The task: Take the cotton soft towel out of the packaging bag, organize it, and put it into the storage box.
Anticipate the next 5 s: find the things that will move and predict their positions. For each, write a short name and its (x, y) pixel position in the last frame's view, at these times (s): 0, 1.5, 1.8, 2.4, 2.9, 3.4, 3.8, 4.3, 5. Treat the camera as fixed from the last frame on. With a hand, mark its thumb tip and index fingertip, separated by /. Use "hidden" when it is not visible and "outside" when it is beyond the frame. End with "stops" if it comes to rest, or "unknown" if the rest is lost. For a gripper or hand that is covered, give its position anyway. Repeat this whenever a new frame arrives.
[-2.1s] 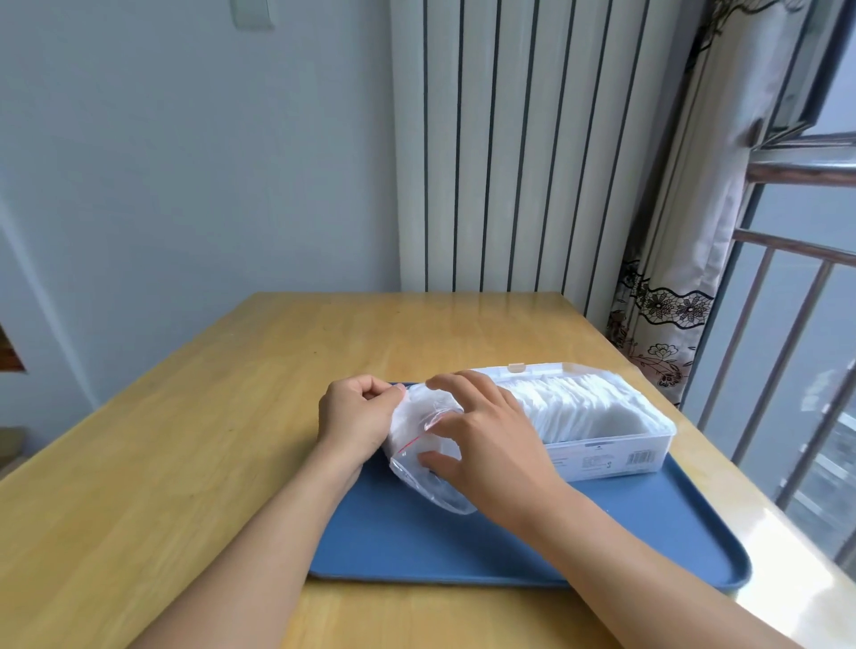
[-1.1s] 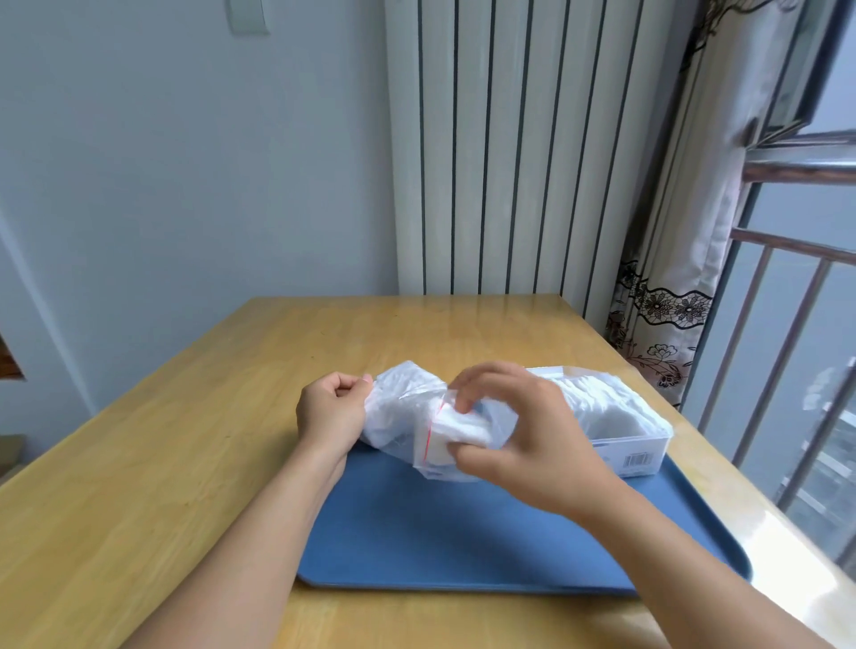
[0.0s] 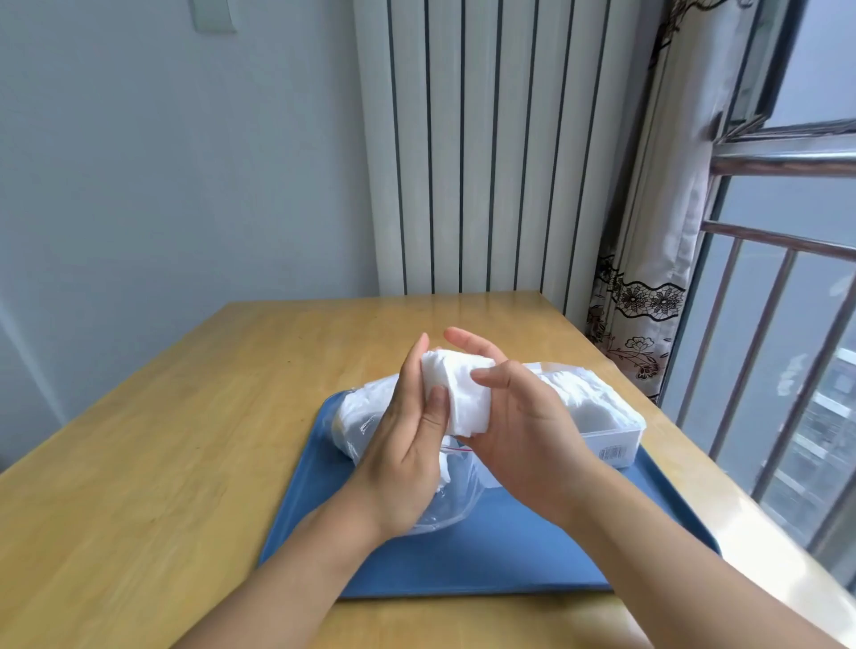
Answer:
translucent lidded storage box: (582, 426) (582, 426) (582, 426) (582, 426) (582, 426) (582, 426) (582, 426) (554, 435) (538, 438)
stack of white cotton towels: (457, 391) (434, 372) (434, 371) (446, 384) (443, 391) (501, 390) (564, 400) (571, 424) hidden
left hand: (440, 379)/(429, 332) (438, 374)/(447, 353) (418, 357)/(449, 348) (434, 368)/(461, 361) (437, 388)/(461, 373) (470, 414)/(465, 352) (513, 483)/(520, 428) (514, 481)/(518, 443) (502, 470)/(508, 441)
right hand: (465, 382)/(433, 335) (439, 383)/(460, 378) (446, 379)/(464, 390) (454, 388)/(478, 380) (451, 367)/(466, 329) (493, 375)/(493, 384) (564, 385)/(583, 381) (581, 429)/(600, 410) (517, 399)/(563, 439)

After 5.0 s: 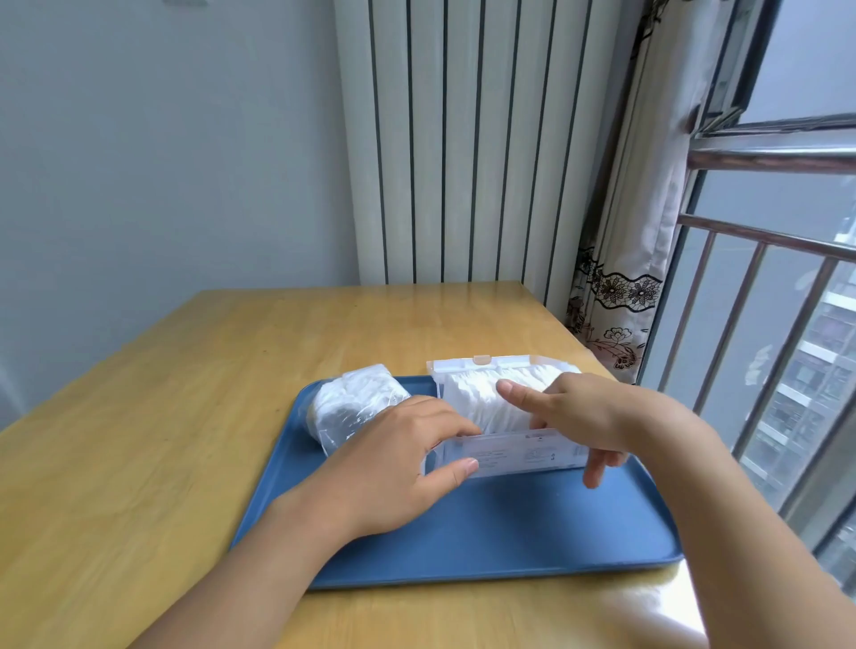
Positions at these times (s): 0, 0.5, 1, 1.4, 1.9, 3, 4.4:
clear plastic zip bag: (358, 409) (358, 409) (350, 430) (350, 440) (356, 425) (358, 436) (317, 393)
stack of white cotton towels: hidden hidden hidden hidden (416, 442) (408, 446) (421, 369)
left hand: (479, 458)/(485, 429) (361, 376)/(334, 358) (357, 427)/(361, 391) (368, 434)/(371, 413) (359, 422)/(367, 413) (348, 416)/(362, 417) (386, 344)/(423, 347)
right hand: (495, 387)/(541, 426) (419, 473)/(397, 477) (422, 478)/(409, 461) (438, 479)/(365, 449) (426, 451)/(427, 433) (419, 456)/(404, 432) (409, 394)/(428, 317)

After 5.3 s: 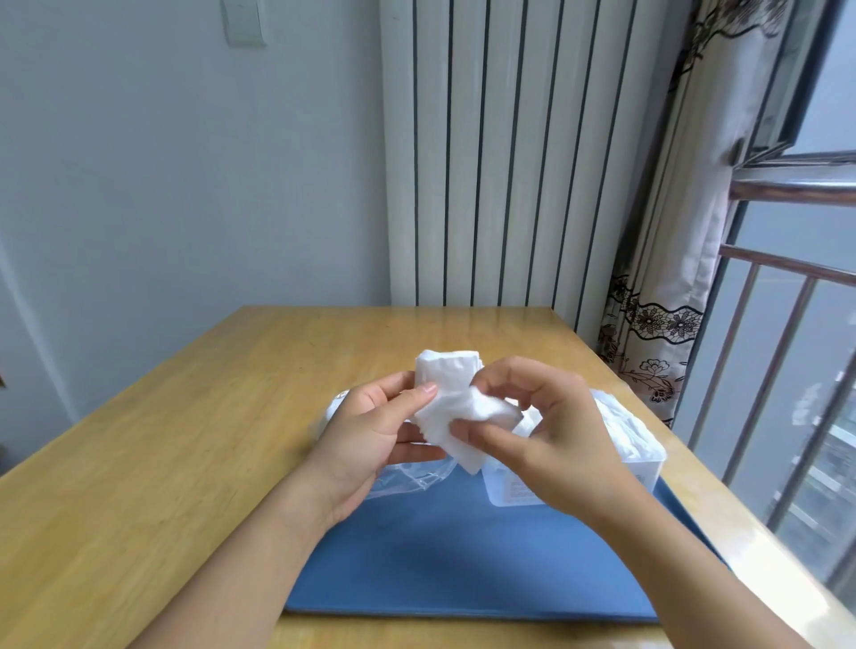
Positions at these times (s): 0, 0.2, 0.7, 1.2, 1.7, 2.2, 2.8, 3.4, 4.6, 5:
clear plastic zip bag: (401, 471) (401, 471) (401, 471) (401, 471) (401, 471) (401, 471) (401, 471) (401, 471) (387, 432) (403, 434)
translucent lidded storage box: (609, 450) (609, 450) (609, 450) (609, 450) (609, 450) (609, 450) (573, 457) (563, 459) (574, 445) (574, 445)
stack of white cotton towels: (460, 405) (471, 414) (471, 420) (475, 408) (482, 405) (497, 423) (557, 432) (541, 447) hidden hidden
left hand: (435, 388)/(455, 381) (441, 399)/(458, 401) (474, 423)/(471, 418) (489, 417)/(502, 386) (494, 430)/(459, 381) (507, 457)/(489, 382) (519, 496)/(525, 474) (514, 490)/(528, 487) (369, 441)/(368, 395) (382, 435)/(400, 420)
right hand: (459, 428)/(470, 403) (458, 433)/(469, 356) (458, 443)/(486, 337) (514, 368)/(489, 326) (468, 441)/(468, 391) (480, 427)/(512, 423) (536, 432)/(605, 422) (533, 456)/(585, 428) (467, 476)/(427, 483) (474, 475)/(453, 478)

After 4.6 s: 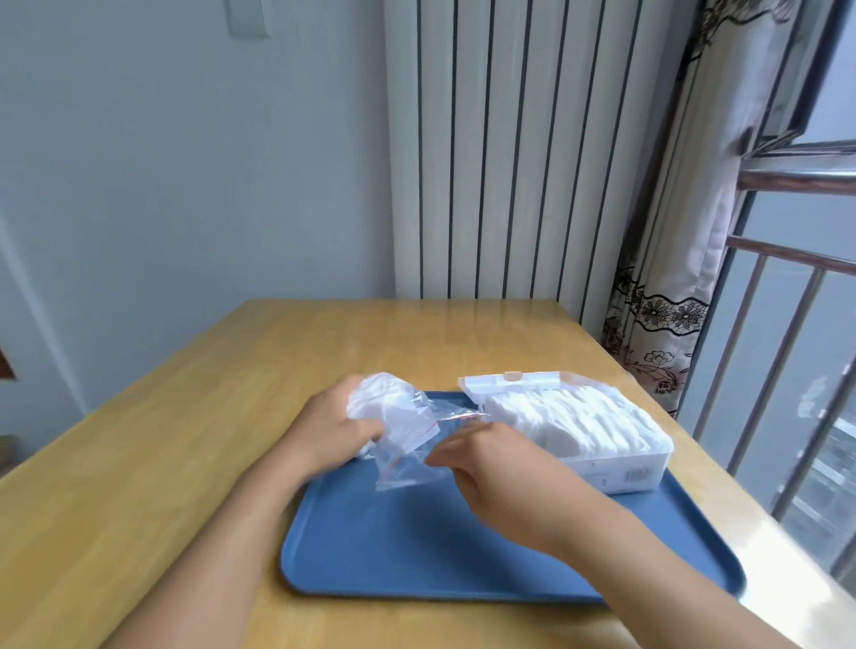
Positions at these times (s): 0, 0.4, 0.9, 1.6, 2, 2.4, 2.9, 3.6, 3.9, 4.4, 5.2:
clear plastic zip bag: (395, 422) (409, 423) (421, 418) (417, 419) (413, 413) (405, 401) (404, 407) (390, 423) stops
stack of white cotton towels: hidden hidden hidden hidden (449, 411) (459, 398) (497, 349) (463, 391) (469, 396) (463, 380) (471, 389)
left hand: (377, 431)/(375, 385) (390, 424)/(407, 410) (408, 425)/(422, 409) (397, 414)/(433, 405) (390, 406)/(413, 385) (392, 397)/(411, 377) (373, 403)/(382, 390) (456, 387)/(464, 365) (460, 380)/(469, 366) (434, 368)/(466, 362) (457, 376)/(489, 363)
right hand: (474, 464)/(434, 471) (480, 464)/(460, 466) (475, 448)/(433, 371) (458, 440)/(454, 438) (451, 421)/(457, 411) (463, 402)/(457, 381) (507, 349)/(526, 347) (485, 374)/(478, 359) (485, 364)/(487, 371) (527, 334)/(528, 345) (487, 369)/(494, 377)

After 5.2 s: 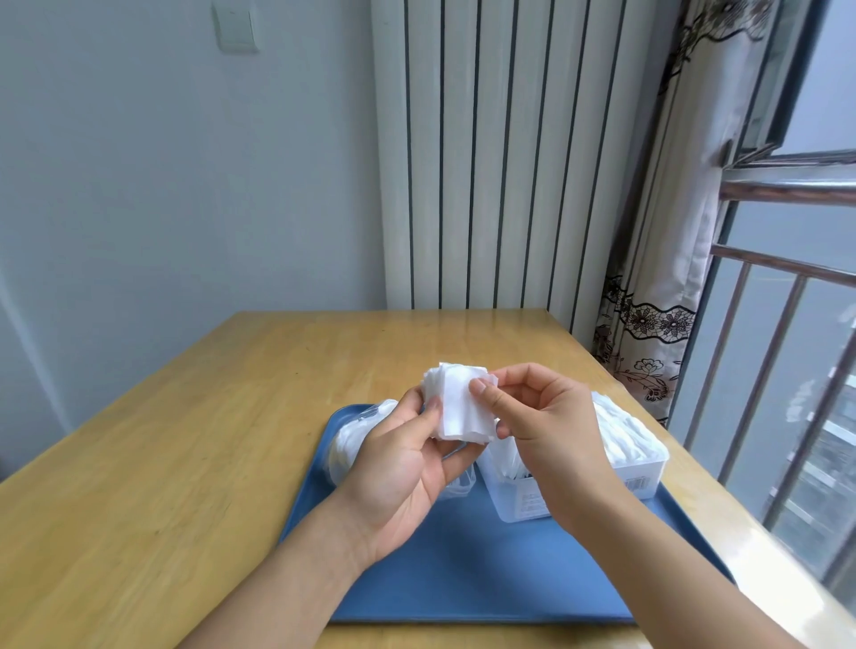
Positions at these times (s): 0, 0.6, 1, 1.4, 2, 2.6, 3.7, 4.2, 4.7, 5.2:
clear plastic zip bag: (358, 439) (358, 439) (358, 439) (358, 439) (358, 439) (358, 439) (358, 439) (358, 439) (398, 453) (414, 452)
translucent lidded storage box: (588, 458) (588, 458) (588, 458) (588, 458) (570, 459) (554, 456) (558, 457) (555, 453) (576, 441) (576, 441)
stack of white cotton towels: (460, 403) (464, 417) (467, 419) (504, 383) (503, 423) (487, 426) hidden hidden hidden hidden
left hand: (445, 390)/(478, 376) (450, 419)/(488, 397) (480, 403)/(445, 361) (515, 461)/(490, 437) (484, 470)/(514, 481) (523, 486)/(539, 489) (527, 496)/(521, 474) (524, 488)/(495, 455) (388, 455)/(368, 422) (422, 450)/(422, 453)
right hand: (476, 382)/(483, 391) (460, 398)/(450, 356) (462, 406)/(465, 421) (510, 365)/(490, 396) (508, 437)/(519, 419) (481, 432)/(519, 445) (498, 428)/(514, 458) (502, 434)/(490, 454) (460, 454)/(443, 454) (443, 442)/(424, 419)

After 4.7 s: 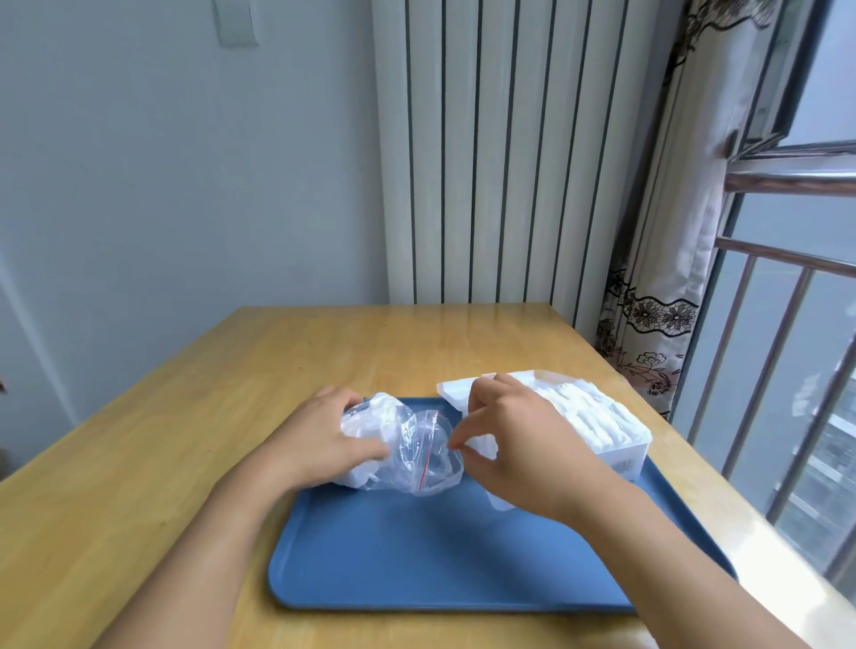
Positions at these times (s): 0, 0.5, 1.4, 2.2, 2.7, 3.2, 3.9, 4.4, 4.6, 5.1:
clear plastic zip bag: (399, 444) (414, 444) (422, 429) (415, 424) (415, 414) (354, 419) stops
stack of white cotton towels: hidden hidden (459, 429) (462, 418) (516, 354) (487, 392) (443, 392) (451, 391) (462, 406) (448, 393)
left hand: (390, 447)/(370, 415) (423, 442)/(423, 445) (394, 427)/(438, 402) (406, 408)/(436, 392) (393, 414)/(421, 398) (420, 398)/(421, 351) (486, 406)/(443, 391) (475, 402)/(469, 379) (475, 425)/(477, 389) (445, 373)/(469, 363)
right hand: (461, 446)/(444, 446) (444, 434)/(425, 412) (446, 443)/(426, 415) (451, 453)/(454, 417) (515, 373)/(506, 346) (455, 425)/(468, 387) (438, 439)/(451, 322) (452, 399)/(466, 371) (453, 406)/(453, 369) (452, 406)/(481, 320)

